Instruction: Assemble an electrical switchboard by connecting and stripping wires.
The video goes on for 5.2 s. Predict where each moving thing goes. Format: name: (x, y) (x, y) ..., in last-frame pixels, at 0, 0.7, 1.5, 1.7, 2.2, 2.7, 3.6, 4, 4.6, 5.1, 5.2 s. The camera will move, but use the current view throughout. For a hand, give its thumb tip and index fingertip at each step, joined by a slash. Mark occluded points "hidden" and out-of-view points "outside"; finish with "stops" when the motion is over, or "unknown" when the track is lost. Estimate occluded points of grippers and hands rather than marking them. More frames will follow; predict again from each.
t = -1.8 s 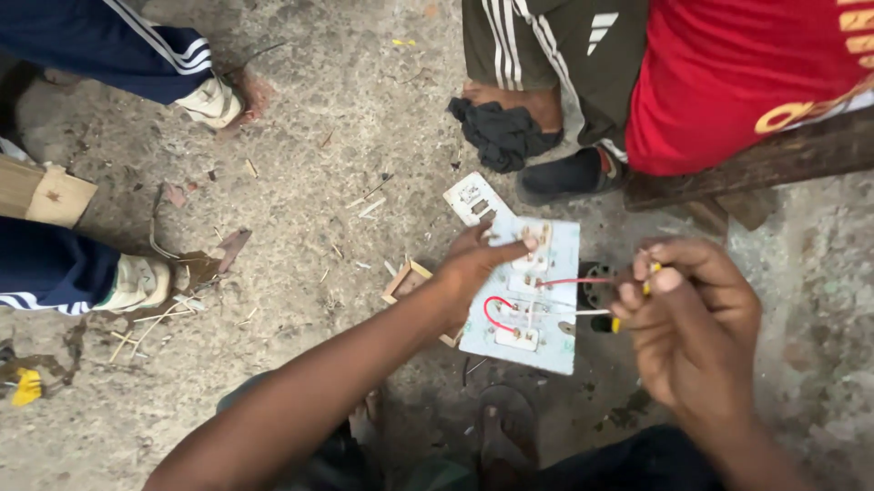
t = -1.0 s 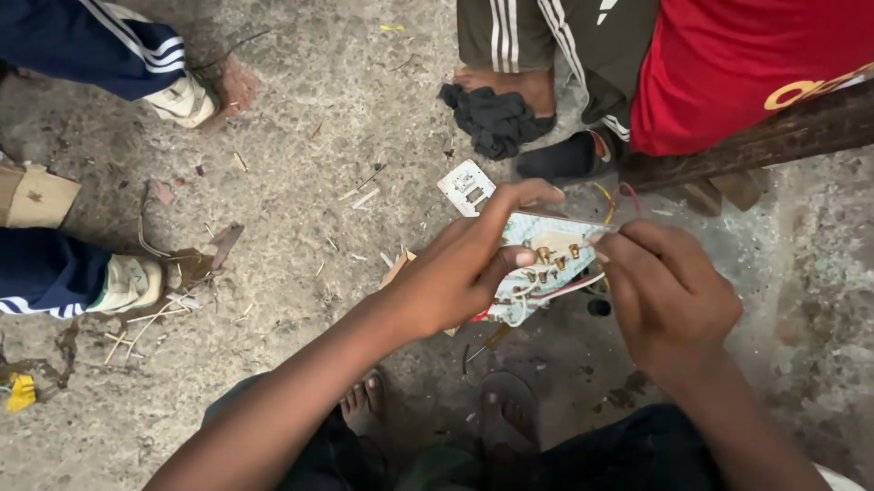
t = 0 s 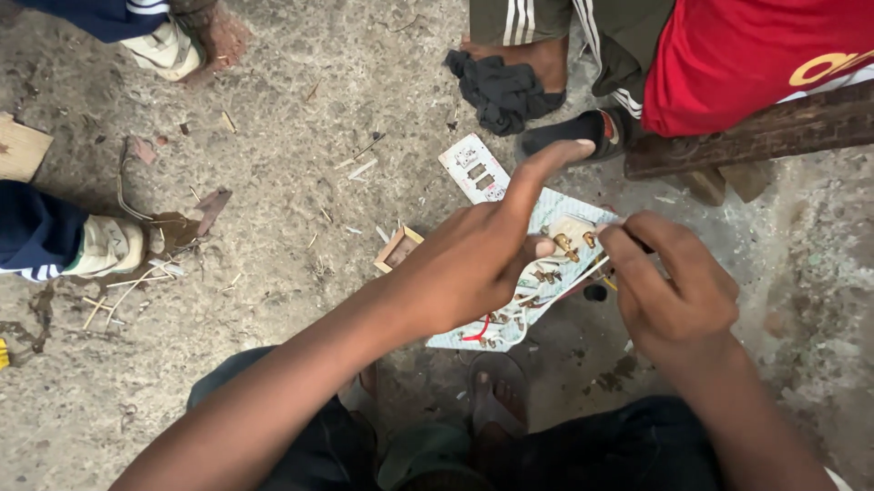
white switchboard panel: (530, 277) (549, 299) (558, 286) (558, 278) (577, 234) (596, 246) (594, 241) (590, 241) stops
red, yellow and white wire bundle: (601, 270) (605, 295) (607, 289) (604, 288) (594, 281) (645, 177) (633, 171) (627, 175) (614, 184) (607, 184) (607, 185)
left hand: (540, 252)/(574, 139) (553, 240)/(545, 203) (545, 251)/(543, 218) (540, 253)/(544, 221) (556, 262)/(581, 199) (570, 278)/(592, 211) (565, 269)/(589, 206) (562, 269)/(584, 206) stops
right hand: (625, 246)/(608, 230) (597, 238)/(598, 227) (598, 236)/(595, 224) (597, 237)/(593, 225) (604, 240)/(612, 224) (637, 248)/(650, 245) (620, 244)/(632, 234) (616, 245)/(631, 231) (613, 250)/(624, 238) stops

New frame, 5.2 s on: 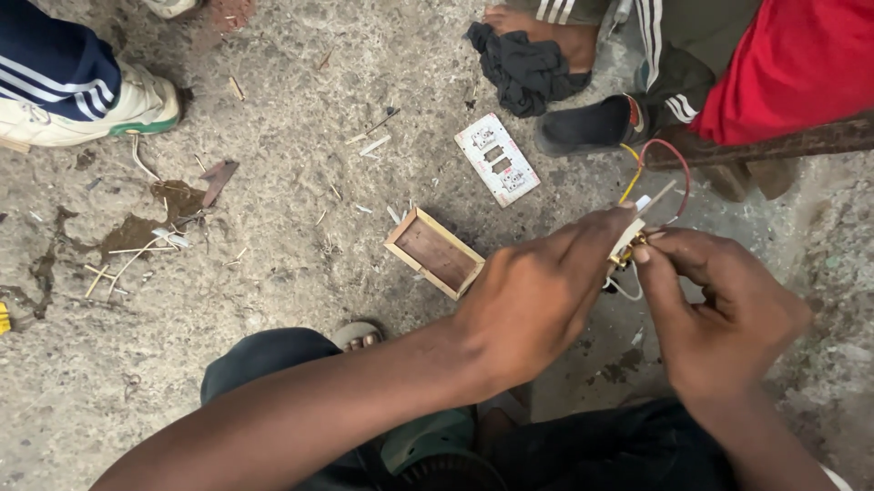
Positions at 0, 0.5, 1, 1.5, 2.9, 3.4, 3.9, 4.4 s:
white switchboard panel: (627, 241) (629, 240) (634, 237) (600, 263) (614, 237) (621, 270) stops
red, yellow and white wire bundle: (653, 177) (644, 173) (634, 158) (662, 274) (737, 216) (687, 267) (686, 273) (844, 329)
left hand: (592, 270)/(625, 206) (585, 274)/(624, 209) (581, 283)/(628, 207) (594, 248)/(603, 181) (589, 199)/(587, 139) (603, 234)/(611, 173) (604, 239)/(610, 182) (610, 243)/(620, 183)
right hand: (649, 248)/(662, 234) (650, 246)/(666, 228) (650, 250)/(670, 231) (691, 239)/(692, 211) (789, 233)/(764, 222) (671, 235)/(680, 218) (653, 246)/(665, 233) (657, 242)/(671, 231)

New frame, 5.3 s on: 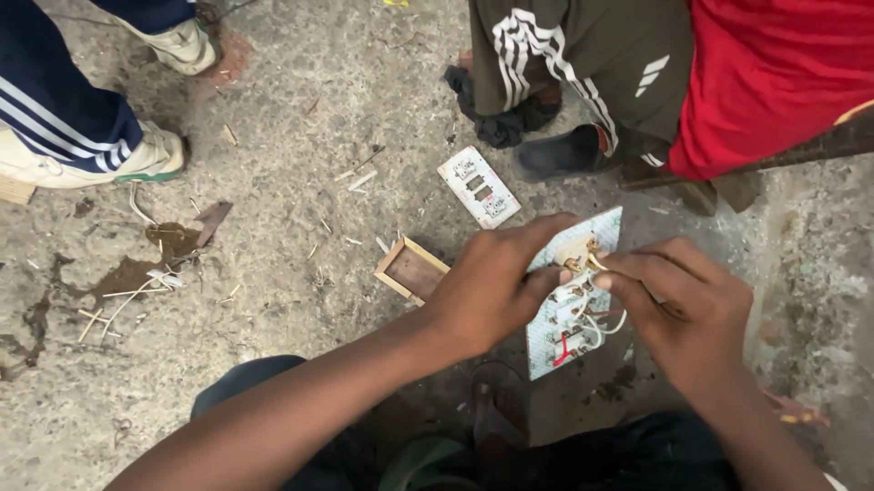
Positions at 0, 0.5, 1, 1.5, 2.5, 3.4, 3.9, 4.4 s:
white switchboard panel: (569, 296) (578, 305) (578, 303) (572, 297) (567, 283) (555, 303) (550, 311) (557, 265)
red, yellow and white wire bundle: (619, 300) (624, 301) (622, 299) (616, 290) (601, 287) (594, 296) (579, 303) (567, 259)
left hand: (558, 273)/(577, 213) (568, 272)/(576, 208) (570, 268)/(581, 204) (567, 270)/(584, 207) (558, 277)/(581, 216) (549, 275)/(572, 221) (547, 283)/(567, 228) (516, 290)/(553, 220)
right hand: (606, 274)/(610, 254) (608, 271)/(619, 247) (614, 267)/(618, 249) (615, 265)/(624, 253) (613, 261)/(625, 253) (606, 250)/(611, 245) (592, 255)/(599, 259) (583, 253)/(578, 275)

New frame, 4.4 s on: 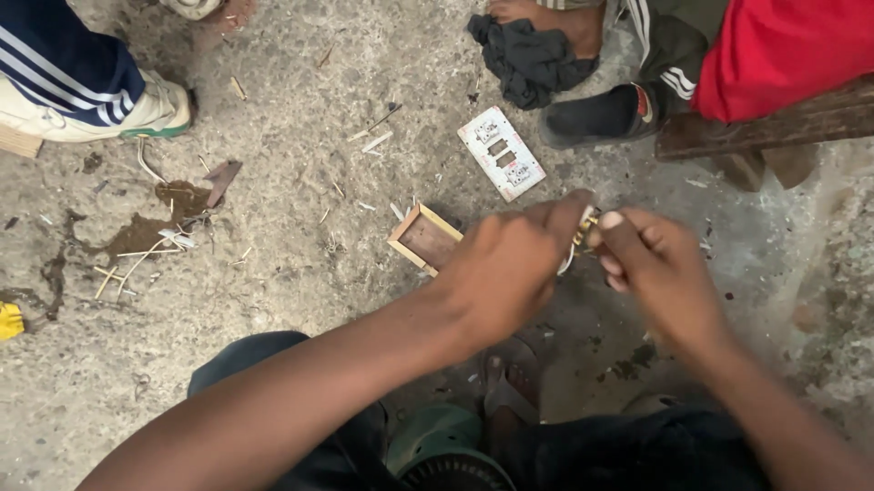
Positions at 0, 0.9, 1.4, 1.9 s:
white switchboard panel: (576, 239) (553, 192) (551, 249) (561, 243)
red, yellow and white wire bundle: (587, 232) (579, 237) (574, 240) (574, 245)
left hand: (530, 264)/(574, 188) (531, 243)/(572, 173) (542, 223)/(562, 164) (544, 239)/(575, 172)
right hand: (605, 226)/(598, 249) (604, 197)/(599, 209) (596, 204)/(603, 196) (602, 208)/(606, 206)

